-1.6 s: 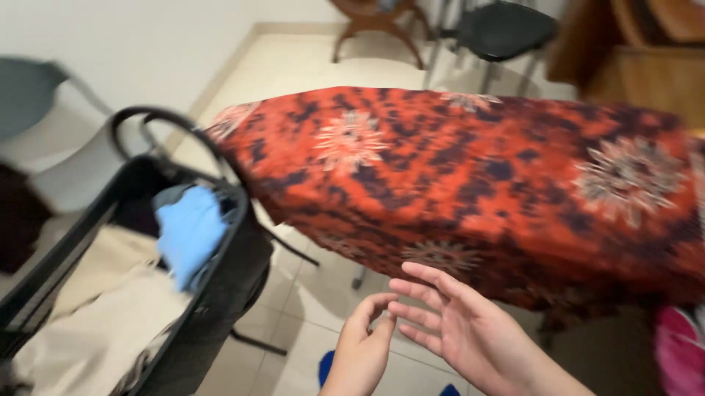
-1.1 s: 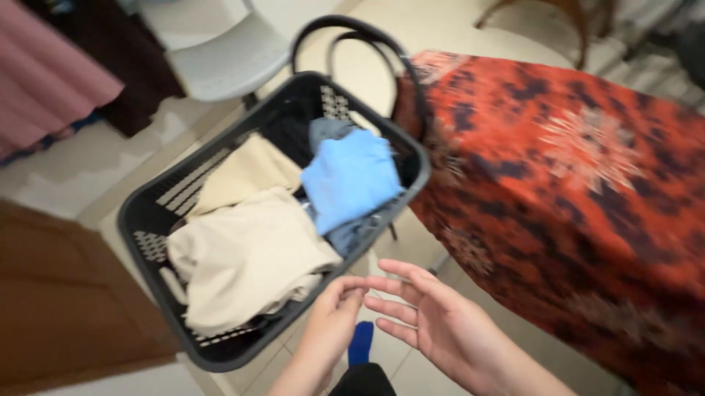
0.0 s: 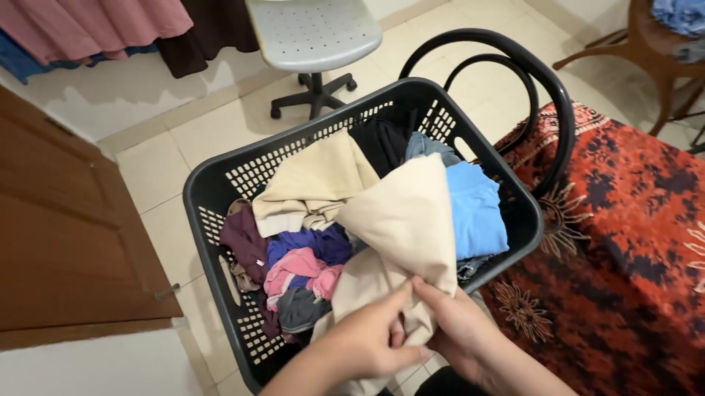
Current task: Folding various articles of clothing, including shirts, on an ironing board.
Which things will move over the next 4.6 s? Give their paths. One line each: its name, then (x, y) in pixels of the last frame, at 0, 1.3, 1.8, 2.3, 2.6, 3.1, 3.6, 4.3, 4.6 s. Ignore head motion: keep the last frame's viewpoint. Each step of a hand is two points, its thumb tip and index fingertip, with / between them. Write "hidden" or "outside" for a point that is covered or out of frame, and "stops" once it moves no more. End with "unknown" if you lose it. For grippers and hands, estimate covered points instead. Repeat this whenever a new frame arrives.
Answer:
light blue polo shirt: (476, 211) (476, 211) (476, 211) (476, 211) (476, 211) (476, 211) (476, 211) (476, 211) (433, 200)
off-white garment: (394, 253) (357, 268) (380, 219) stops
beige garment with white band: (314, 181) (314, 181) (308, 174) (322, 169) (351, 231) (356, 245) (339, 248) (315, 219) (315, 219)
left hand: (422, 355)/(414, 295) (355, 303)/(340, 264) (268, 218)/(252, 196) (304, 202)/(305, 194) (375, 322)/(384, 312) (354, 224)/(362, 216) (381, 234)/(389, 203) (408, 222)/(403, 178) (401, 250)/(404, 202)
right hand: (412, 277)/(406, 269) (359, 358)/(379, 290) (366, 362)/(354, 326) (383, 334)/(370, 315) (399, 282)/(410, 261) (379, 320)/(373, 299) (405, 360)/(389, 350) (405, 363)/(387, 355) (417, 382)/(399, 372)

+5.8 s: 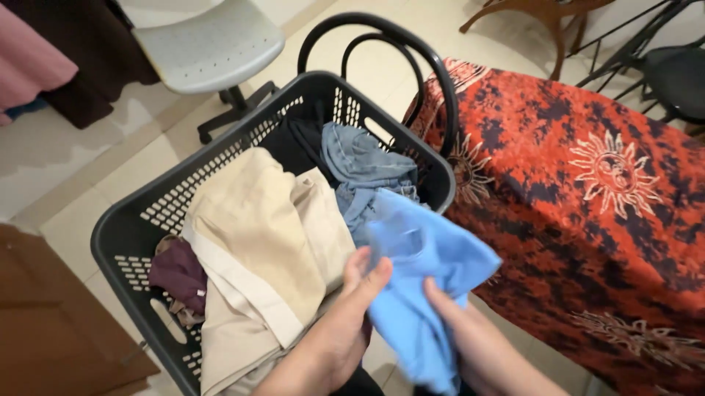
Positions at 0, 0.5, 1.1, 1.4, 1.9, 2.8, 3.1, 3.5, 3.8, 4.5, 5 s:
light blue polo shirt: (424, 275) (571, 263) outside outside outside outside outside outside outside (696, 204) (621, 238)
left hand: (392, 271)/(383, 248) (514, 192)/(563, 217) outside (645, 175)/(624, 171) outside/(684, 153) (699, 148)/(654, 168) (669, 159)/(643, 151) outside/(696, 53) (515, 113)/(493, 83) (571, 84)/(556, 48) (527, 144)/(495, 140)
right hand: (429, 274)/(408, 277) (611, 222)/(553, 223) outside outside (703, 184)/outside outside unknown

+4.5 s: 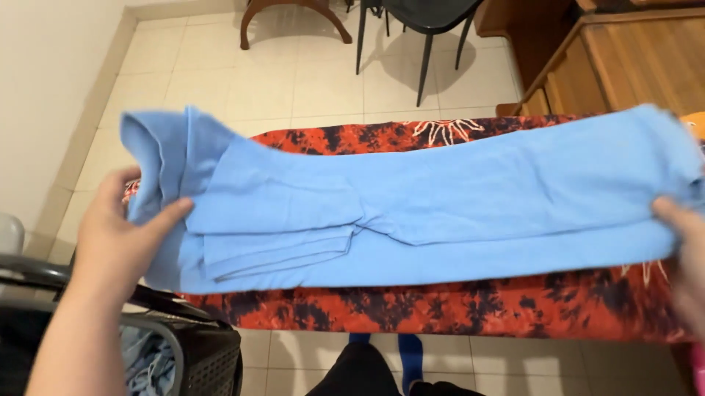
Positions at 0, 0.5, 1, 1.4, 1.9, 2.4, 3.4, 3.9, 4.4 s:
light blue polo shirt: (408, 209) (417, 229) (428, 210) (426, 219) (426, 217) (429, 210) (422, 215) (426, 214) (435, 222)
left hand: (188, 206)/(153, 175) (243, 239)/(217, 248) (221, 105)/(248, 115) (305, 234)/(298, 213) (278, 244)/(269, 231) (250, 214)/(246, 195) (205, 283)/(198, 291) (166, 281)/(143, 275) (221, 196)/(198, 185)
right hand: (655, 207)/(650, 184) (609, 230)/(640, 235) (656, 115)/(658, 118) (528, 235)/(519, 209) (567, 223)/(553, 188) (619, 204)/(619, 194) unknown

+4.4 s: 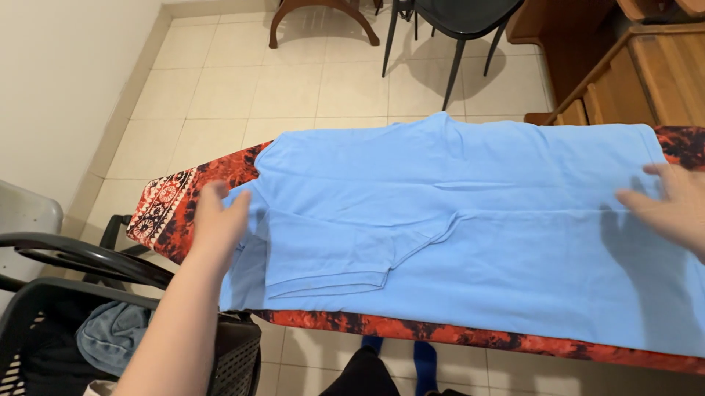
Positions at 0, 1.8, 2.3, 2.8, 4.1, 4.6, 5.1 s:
light blue polo shirt: (457, 225) (448, 199) (458, 245) (451, 242) (456, 232) (468, 222) (446, 223)
left hand: (247, 194)/(224, 182) (249, 115)/(248, 110) (260, 175)/(254, 176) (247, 186)/(232, 177) (254, 166)/(241, 167) (466, 252)/(466, 207) (379, 240)/(399, 215)

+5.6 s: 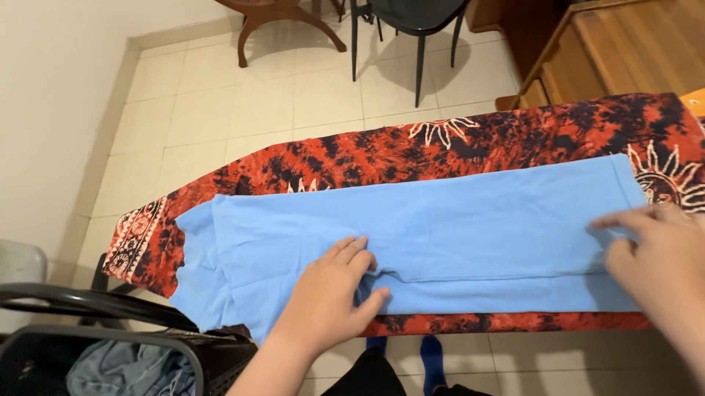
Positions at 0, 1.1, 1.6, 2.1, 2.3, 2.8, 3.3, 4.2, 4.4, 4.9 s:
light blue polo shirt: (413, 244) (420, 244) (427, 247) (425, 250) (427, 249) (427, 249) (425, 242) (417, 249) (416, 248) (412, 246)
left hand: (373, 296)/(364, 274) (379, 181)/(368, 179) (315, 198)/(300, 198) (237, 207)/(223, 198) (246, 218)/(241, 196) (249, 221)/(239, 204) (247, 194)/(246, 187) (135, 236)/(132, 242) (120, 249)/(118, 251) (159, 222)/(127, 227)
right hand: (619, 242)/(598, 231) (519, 157)/(526, 156) (543, 152)/(558, 155) (547, 153)/(565, 153) (500, 213)/(514, 179) (440, 228)/(446, 182) (360, 313)/(314, 280) (334, 297)/(329, 297) (338, 301)/(333, 300) (340, 300)/(330, 297)

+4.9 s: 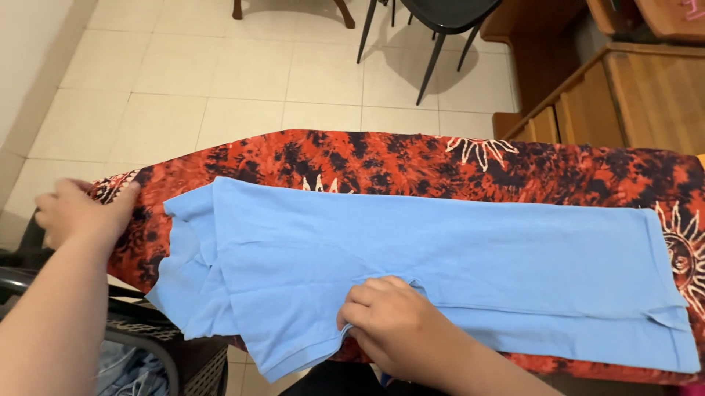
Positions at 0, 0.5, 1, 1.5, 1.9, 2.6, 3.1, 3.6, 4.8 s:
light blue polo shirt: (430, 273) (428, 275) (437, 274) (438, 273) (446, 280) (437, 274) (445, 279) (452, 284) (419, 262)
left hand: (126, 192)/(82, 193) (93, 201)/(84, 213) (106, 234)/(98, 213) (133, 238)/(128, 207) (164, 251)/(146, 230) (260, 244)/(251, 229) (257, 267)/(237, 241) (293, 280)/(283, 239) (433, 286)/(435, 239)
right hand: (358, 333)/(348, 330) (358, 336)/(350, 333) (358, 337)/(350, 336) (370, 338)/(355, 336) (377, 332)/(358, 334) (393, 241)/(397, 211) (390, 262)/(385, 231) (366, 321)/(352, 267) (630, 275)/(687, 263)

